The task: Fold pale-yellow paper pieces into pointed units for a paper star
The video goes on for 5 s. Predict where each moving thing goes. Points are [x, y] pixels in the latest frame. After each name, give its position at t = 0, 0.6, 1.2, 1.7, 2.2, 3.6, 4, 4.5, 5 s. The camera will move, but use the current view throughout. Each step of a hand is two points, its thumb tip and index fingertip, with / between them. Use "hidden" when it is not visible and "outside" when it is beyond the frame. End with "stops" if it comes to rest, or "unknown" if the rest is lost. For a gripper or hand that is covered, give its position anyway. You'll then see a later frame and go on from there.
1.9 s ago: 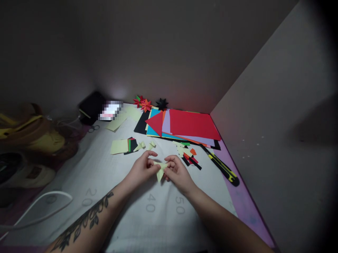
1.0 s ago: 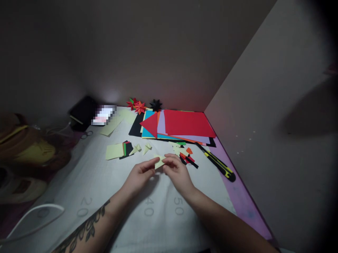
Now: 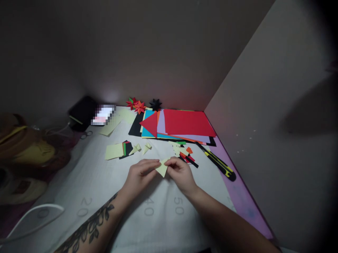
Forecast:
left hand: [156, 170]/[161, 166] [157, 170]/[158, 170] [158, 166]/[150, 168] [157, 168]/[153, 159] [159, 172]/[157, 163] [157, 165]/[154, 163] [159, 170]/[160, 167] [155, 163]/[155, 164] [154, 166]/[157, 164]
right hand: [166, 167]/[165, 166] [165, 167]/[166, 168] [164, 164]/[169, 164] [162, 168]/[165, 166] [165, 165]/[169, 161] [164, 167]/[160, 166] [166, 167]/[160, 165] [166, 159]/[163, 166] [162, 170]/[161, 168]

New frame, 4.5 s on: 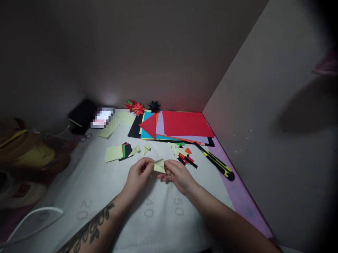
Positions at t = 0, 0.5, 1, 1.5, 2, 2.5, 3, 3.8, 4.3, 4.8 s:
pale-yellow folded paper unit: [159, 167] [161, 169] [160, 168] [160, 173] [161, 173] [162, 174] [162, 177] [160, 167] [161, 169] [159, 171]
left hand: [154, 164]/[154, 165] [153, 167]/[156, 166] [155, 166]/[156, 166] [158, 170]/[159, 170] [159, 170]/[161, 171] [163, 173]/[162, 174] [162, 173]/[161, 175] [160, 170]/[160, 169] [159, 170]/[160, 169] [156, 167]/[156, 169]
right hand: [165, 160]/[162, 167] [161, 171]/[161, 169] [163, 168]/[163, 165] [162, 169]/[162, 168] [164, 169]/[164, 171] [164, 171]/[165, 175] [163, 173]/[164, 175] [164, 169]/[159, 169] [164, 170]/[161, 172] [164, 169]/[163, 170]

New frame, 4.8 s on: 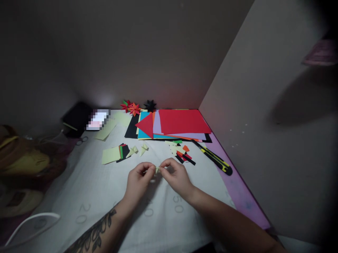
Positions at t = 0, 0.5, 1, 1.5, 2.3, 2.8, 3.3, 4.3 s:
pale-yellow folded paper unit: [157, 170] [159, 173] [158, 169] [155, 168] [158, 176] [155, 147] stops
left hand: [154, 167]/[154, 169] [157, 169]/[156, 170] [160, 177]/[157, 163] [151, 163]/[150, 168] [157, 174]/[155, 169] [154, 175]/[155, 176] [128, 163]/[134, 162] [119, 160]/[117, 159]
right hand: [162, 169]/[161, 169] [161, 170]/[163, 169] [163, 167]/[166, 166] [163, 165]/[167, 164] [161, 170]/[163, 167] [158, 143]/[156, 141] [152, 150]/[151, 151] [147, 179]/[140, 175]

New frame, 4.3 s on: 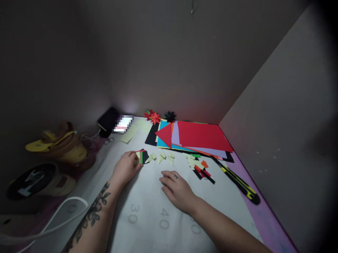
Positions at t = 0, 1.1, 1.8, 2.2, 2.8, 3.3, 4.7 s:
pale-yellow paper square: hidden [131, 151] [153, 140] [152, 138] [174, 168] [173, 169] [175, 175]
left hand: [140, 163]/[138, 162] [129, 155]/[129, 149] [147, 150]/[147, 148] [151, 142]/[148, 135] [160, 166]/[158, 168] [129, 128]/[118, 122] [175, 176]/[172, 162]
right hand: [165, 187]/[159, 181] [165, 188]/[159, 185] [166, 181]/[161, 178] [167, 182]/[162, 180] [178, 166]/[176, 167] [178, 166]/[176, 168] [177, 172]/[179, 158]

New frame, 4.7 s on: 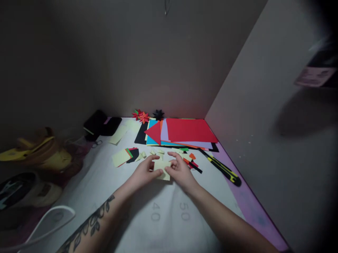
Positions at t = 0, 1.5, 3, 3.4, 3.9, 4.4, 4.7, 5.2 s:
left hand: [163, 171]/[160, 159] [160, 174]/[157, 181] [159, 175]/[159, 179] [159, 172]/[160, 173] [157, 170]/[156, 173] [157, 170]/[153, 173] [157, 170]/[152, 174] [159, 174]/[158, 173]
right hand: [165, 167]/[167, 154] [166, 169]/[168, 171] [167, 169]/[168, 168] [169, 167]/[170, 169] [170, 168]/[171, 170] stops

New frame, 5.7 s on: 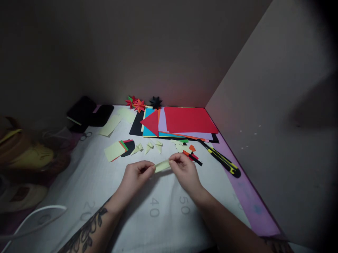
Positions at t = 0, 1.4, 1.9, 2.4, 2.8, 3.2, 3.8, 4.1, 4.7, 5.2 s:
pale-yellow paper square: [162, 167] [161, 160] [161, 161] [158, 158] [160, 161] [161, 163] [163, 165] [162, 165] [147, 166] [154, 168]
left hand: [155, 167]/[156, 171] [154, 164]/[154, 166] [158, 170]/[156, 174] [157, 169]/[155, 173] [157, 169]/[155, 173] [157, 172]/[155, 177] [157, 173]/[155, 178] [161, 175]/[159, 174] [144, 157]/[143, 161] [151, 159]/[150, 163]
right hand: [169, 163]/[170, 158] [161, 161]/[163, 165] [162, 162]/[165, 168] [161, 163]/[163, 170] [159, 166]/[164, 171] [161, 163]/[165, 166] [173, 153]/[172, 156] [164, 161]/[166, 166] [162, 169]/[163, 176] [162, 172]/[158, 164]

